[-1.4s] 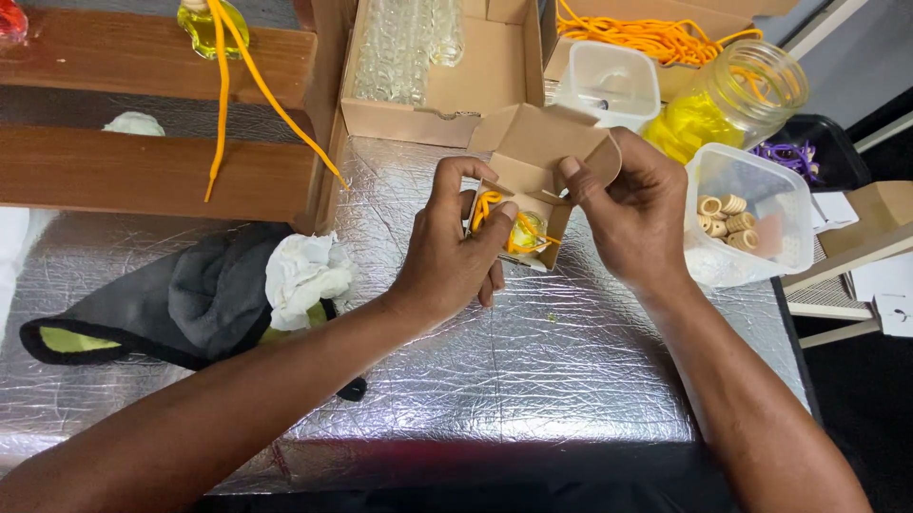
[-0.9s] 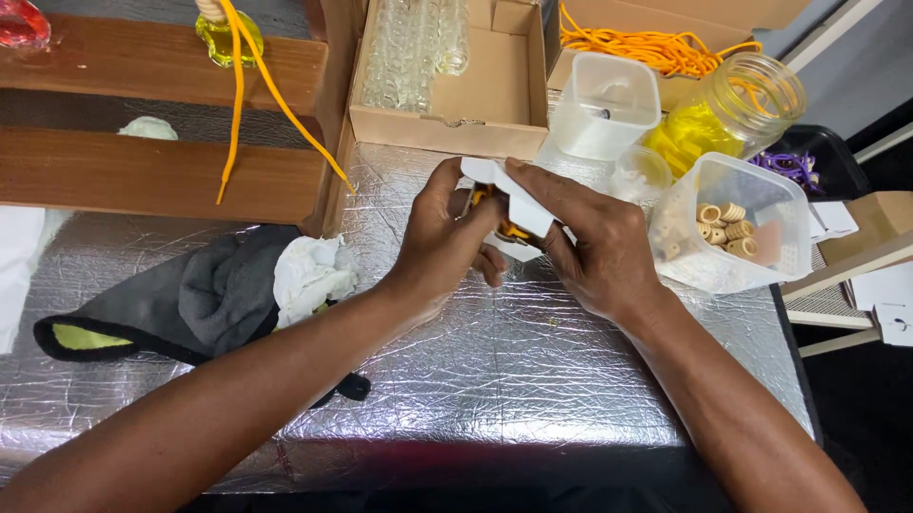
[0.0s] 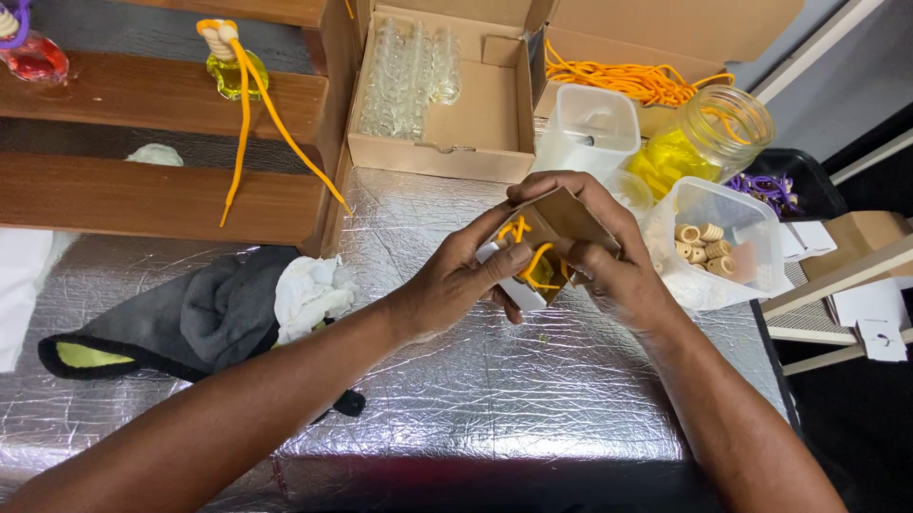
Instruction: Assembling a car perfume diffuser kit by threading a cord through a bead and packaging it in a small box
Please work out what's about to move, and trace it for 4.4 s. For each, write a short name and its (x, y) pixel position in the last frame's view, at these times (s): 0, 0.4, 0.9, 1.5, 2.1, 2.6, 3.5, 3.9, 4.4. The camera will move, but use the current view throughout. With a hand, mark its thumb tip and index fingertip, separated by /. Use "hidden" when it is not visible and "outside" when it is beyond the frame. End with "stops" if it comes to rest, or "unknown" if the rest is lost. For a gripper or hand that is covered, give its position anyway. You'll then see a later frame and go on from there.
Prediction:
small white cardboard box: (542, 249) (545, 243) (537, 249) (536, 252) (519, 249) stops
yellow diffuser bottle with orange cord: (532, 262) (534, 262) (530, 265) (530, 267) (518, 258) (509, 261) (522, 253) hidden hidden
left hand: (523, 253)/(542, 204) (526, 252)/(533, 185) (525, 255)/(539, 203) (531, 259)/(543, 223) (545, 278)/(524, 210) (519, 260)/(512, 213) (537, 277)/(530, 202) (533, 270)/(534, 220) (534, 278)/(533, 224)
right hand: (562, 251)/(526, 194) (575, 238)/(551, 190) (556, 242)/(523, 205) (587, 231)/(533, 199) (541, 237)/(510, 198) (560, 261)/(500, 199) (538, 308)/(489, 210) (519, 261)/(490, 191) (524, 233)/(493, 186)

